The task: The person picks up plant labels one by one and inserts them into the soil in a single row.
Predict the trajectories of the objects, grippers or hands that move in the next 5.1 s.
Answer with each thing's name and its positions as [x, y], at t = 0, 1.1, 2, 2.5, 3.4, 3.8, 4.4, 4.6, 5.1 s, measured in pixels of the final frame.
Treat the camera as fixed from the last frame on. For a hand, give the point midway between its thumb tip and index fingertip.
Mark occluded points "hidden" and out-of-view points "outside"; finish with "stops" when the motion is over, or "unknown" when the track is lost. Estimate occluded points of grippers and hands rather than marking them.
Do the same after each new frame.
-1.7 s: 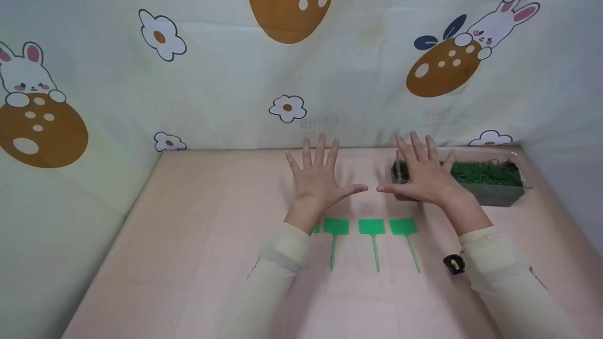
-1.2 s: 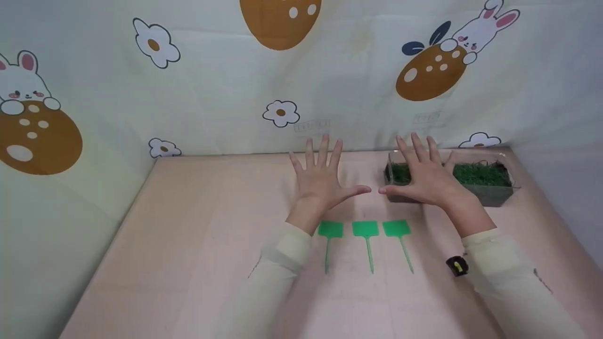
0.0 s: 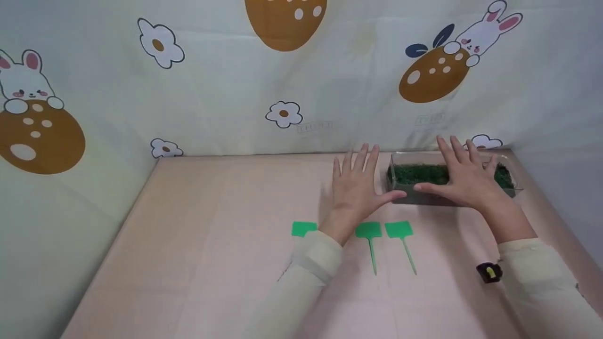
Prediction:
clear planter box with green grass: [453, 179] [453, 179] [450, 180] [445, 181] [402, 186] [381, 188] [368, 192] stops
left hand: [387, 171] [397, 179] [398, 184] [391, 185] [343, 183] [322, 183] [310, 191] stops
right hand: [423, 164] [479, 165] [497, 176] [498, 182] [453, 188] [432, 188] [419, 192] stops

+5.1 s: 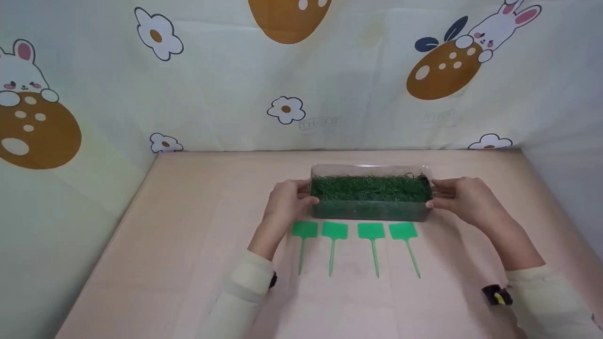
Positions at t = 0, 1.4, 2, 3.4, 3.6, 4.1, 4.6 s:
left hand: [311, 191] [348, 201] [368, 212] [402, 237] [405, 240] [407, 250] [405, 252]

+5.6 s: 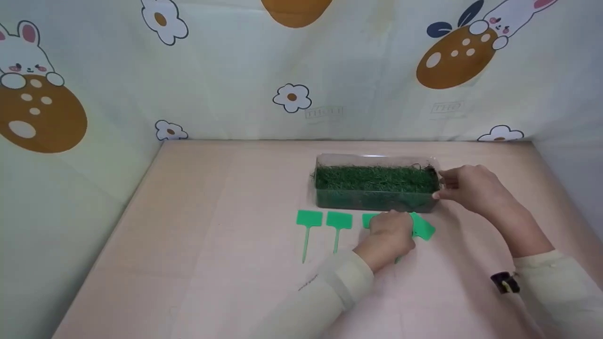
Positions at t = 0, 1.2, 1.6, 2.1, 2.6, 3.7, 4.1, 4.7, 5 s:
green T-shaped plant label: [417, 232] [421, 228] [421, 214] [421, 192] [422, 170] [434, 160] [435, 163] stops
left hand: [403, 248] [410, 239] [411, 226] [413, 205] [418, 182] [429, 170] [430, 172] stops

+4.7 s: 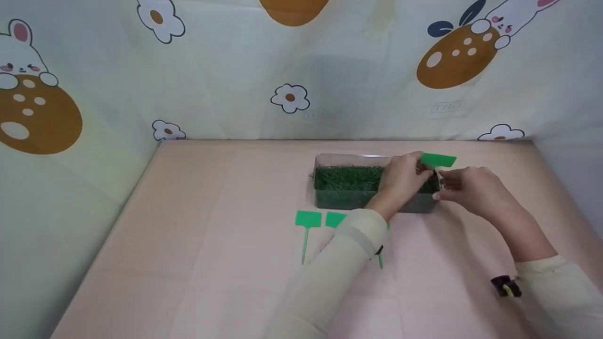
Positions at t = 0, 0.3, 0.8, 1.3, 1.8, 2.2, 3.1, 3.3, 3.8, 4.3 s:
left hand: [428, 172] [426, 175] [425, 176] [419, 178] [417, 177] [417, 179] [409, 173] [407, 171] [398, 167] [390, 165]

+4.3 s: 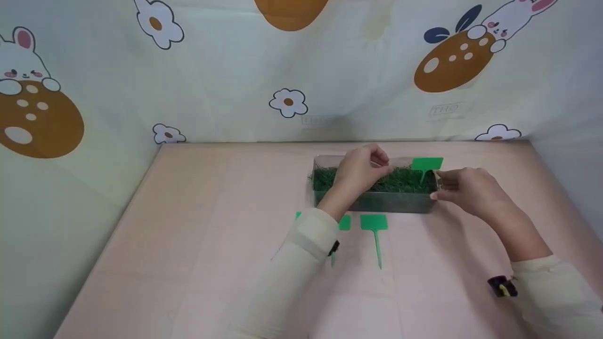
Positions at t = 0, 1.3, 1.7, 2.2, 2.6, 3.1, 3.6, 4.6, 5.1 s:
left hand: [387, 168] [379, 177] [377, 181] [374, 185] [373, 189] [372, 193] [370, 199] [364, 207] [363, 211]

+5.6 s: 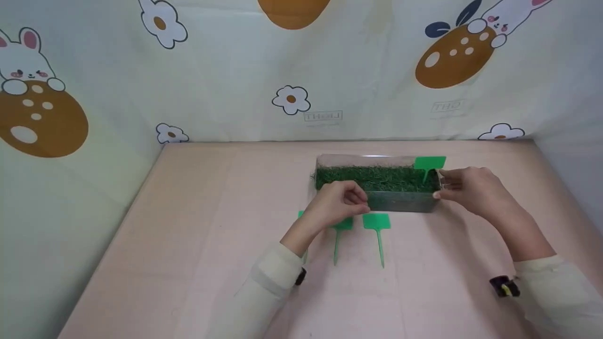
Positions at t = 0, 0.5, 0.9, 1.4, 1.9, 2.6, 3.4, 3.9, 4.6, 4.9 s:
left hand: [365, 209] [366, 212] [367, 215] [367, 219] [368, 222] [369, 224] [373, 232] [376, 236] [376, 245] [377, 246]

